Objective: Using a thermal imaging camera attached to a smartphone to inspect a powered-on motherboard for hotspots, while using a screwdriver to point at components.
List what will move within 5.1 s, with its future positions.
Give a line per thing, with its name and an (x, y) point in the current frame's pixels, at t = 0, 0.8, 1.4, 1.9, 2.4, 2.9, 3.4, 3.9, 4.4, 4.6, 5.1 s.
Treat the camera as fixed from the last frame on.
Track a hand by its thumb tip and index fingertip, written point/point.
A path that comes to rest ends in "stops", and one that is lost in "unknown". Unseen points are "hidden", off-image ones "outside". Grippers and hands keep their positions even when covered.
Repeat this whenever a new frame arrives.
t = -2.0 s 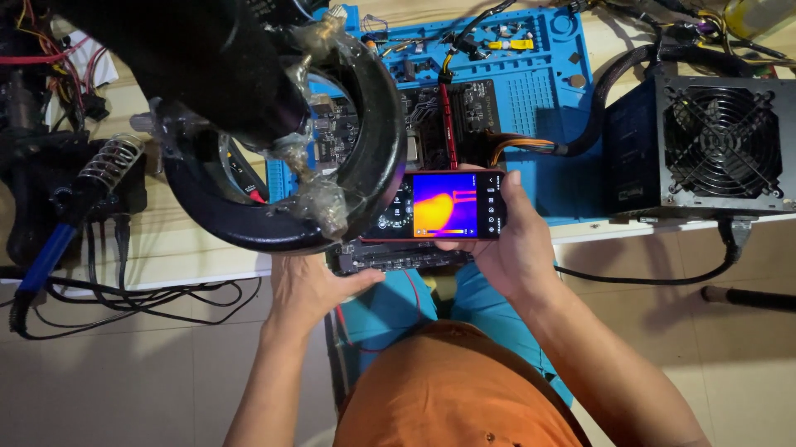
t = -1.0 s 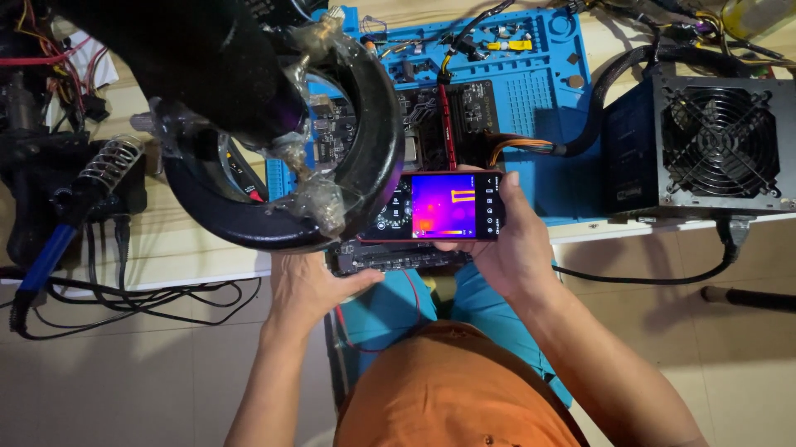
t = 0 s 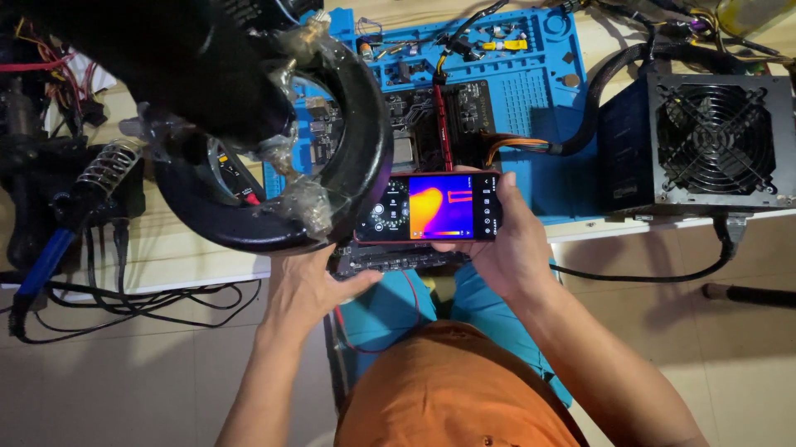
red-cased smartphone with thermal camera attachment: (428, 207) (427, 207) (454, 187) (454, 190) (464, 192) (492, 286) (476, 300) (459, 262) (433, 223) (421, 220) (419, 213)
left hand: (373, 281)/(347, 234) (374, 277)/(349, 229) (377, 279)/(320, 212) (383, 279)/(332, 221) (376, 281)/(324, 211) (364, 272)/(323, 225) (366, 278)/(315, 230) (369, 276)/(321, 235) (366, 274)/(340, 225) stops
right hand: (513, 172)/(456, 170) (508, 173)/(453, 169) (545, 161)/(481, 150) (548, 161)/(481, 149) (559, 167)/(494, 157) (572, 260)/(518, 252) (549, 279)/(502, 268) (537, 238)/(485, 228) (521, 190)/(462, 181) (507, 186)/(451, 178) (502, 175)/(445, 173)

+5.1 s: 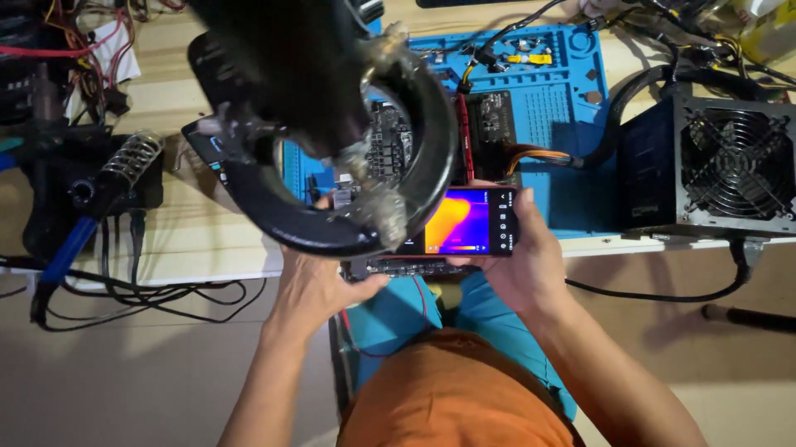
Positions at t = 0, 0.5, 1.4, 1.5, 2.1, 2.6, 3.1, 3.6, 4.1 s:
red-cased smartphone with thermal camera attachment: (445, 221) (449, 221) (448, 220) (448, 220) (456, 213) (516, 217) (510, 291) (507, 287) (514, 280)
left hand: (384, 282)/(362, 229) (392, 282)/(349, 231) (392, 282)/(345, 223) (393, 282)/(344, 220) (391, 277)/(342, 209) (386, 281)/(346, 241) (378, 279)/(338, 253) (380, 279)/(338, 256) (365, 272)/(323, 239)
right hand: (534, 189)/(473, 183) (533, 187)/(474, 182) (533, 187)/(471, 182) (533, 186)/(471, 181) (540, 183)/(479, 178) (613, 203)/(547, 185) (594, 278)/(543, 263) (589, 273)/(535, 258) (604, 265)/(545, 249)

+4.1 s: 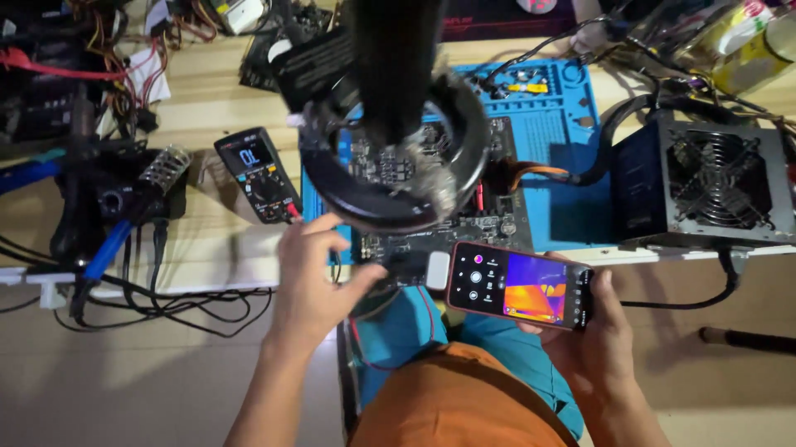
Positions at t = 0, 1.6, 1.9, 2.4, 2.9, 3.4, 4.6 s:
red-cased smartphone with thermal camera attachment: (520, 286) (493, 258) (504, 241) (489, 227) (472, 236) (467, 233) (469, 239)
left hand: (381, 276)/(342, 245) (74, 242)/(79, 228) (53, 276)/(68, 260) unknown
right hand: (604, 269)/(548, 257) (589, 228)/(520, 218) (607, 214)/(536, 205) (590, 197)/(520, 191) (562, 201)/(499, 198) (552, 199)/(493, 198) (562, 202)/(492, 199)

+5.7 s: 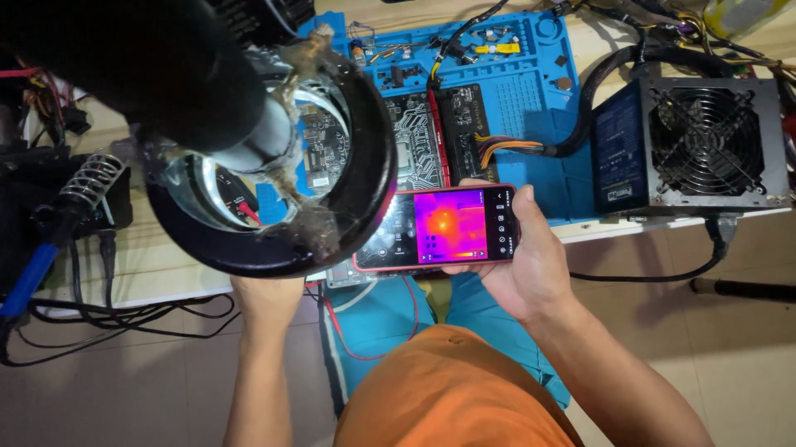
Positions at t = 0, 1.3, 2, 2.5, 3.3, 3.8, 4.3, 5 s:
red-cased smartphone with thermal camera attachment: (435, 228) (496, 224) (514, 221) (523, 221) (541, 228) (547, 230) (550, 232) (549, 241)
left hand: (299, 230)/(282, 219) (334, 230)/(282, 192) (335, 222)/(302, 191) (338, 214)/(306, 186) (331, 210)/(306, 187) stops
right hand: (533, 185)/(461, 183) (608, 195)/(529, 182) (630, 194)/(547, 180) (637, 196)/(554, 181) (655, 209)/(576, 191) (662, 213)/(584, 194) (669, 218)/(585, 197) (667, 224)/(582, 204)

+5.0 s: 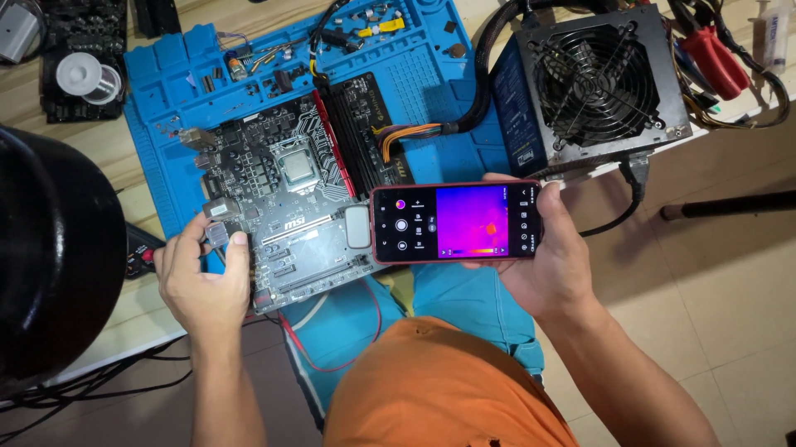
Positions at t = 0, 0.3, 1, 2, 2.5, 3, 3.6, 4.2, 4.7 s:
red-cased smartphone with thermal camera attachment: (456, 222) (454, 225) (452, 230) (449, 233) (467, 225) (484, 227) (472, 229) (456, 218) (447, 206)
left hand: (239, 233)/(206, 217) (240, 234)/(207, 217) (241, 234)/(207, 217) (241, 235)/(201, 216) (339, 275)/(327, 259) (386, 280)/(365, 235) (382, 276)/(361, 264) (372, 273)/(357, 257) (373, 276)/(355, 245)
right hand: (559, 183)/(485, 176) (559, 185)/(484, 178) (554, 190)/(480, 184) (548, 191)/(475, 187) (566, 187)/(495, 180) (582, 190)/(515, 184) (572, 190)/(503, 188) (550, 181)/(488, 176) (541, 171)/(479, 164)

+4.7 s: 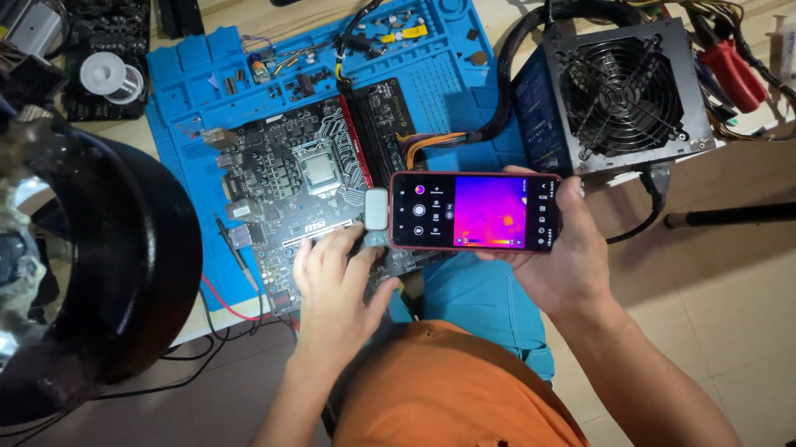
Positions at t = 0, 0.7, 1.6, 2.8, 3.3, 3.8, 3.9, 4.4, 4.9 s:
left hand: (393, 281)/(377, 250) (404, 283)/(379, 226) (405, 280)/(375, 228) (401, 279)/(374, 228) (404, 279)/(376, 217) (404, 279)/(375, 217) (404, 280)/(374, 220) (405, 281)/(377, 218) (404, 281)/(380, 227)
right hand: (572, 180)/(506, 172) (588, 184)/(524, 173) (580, 185)/(513, 177) (577, 184)/(514, 175) (573, 186)/(511, 177) (578, 184)/(514, 175) (577, 184)/(516, 174) (577, 186)/(516, 174) (573, 186)/(512, 180)

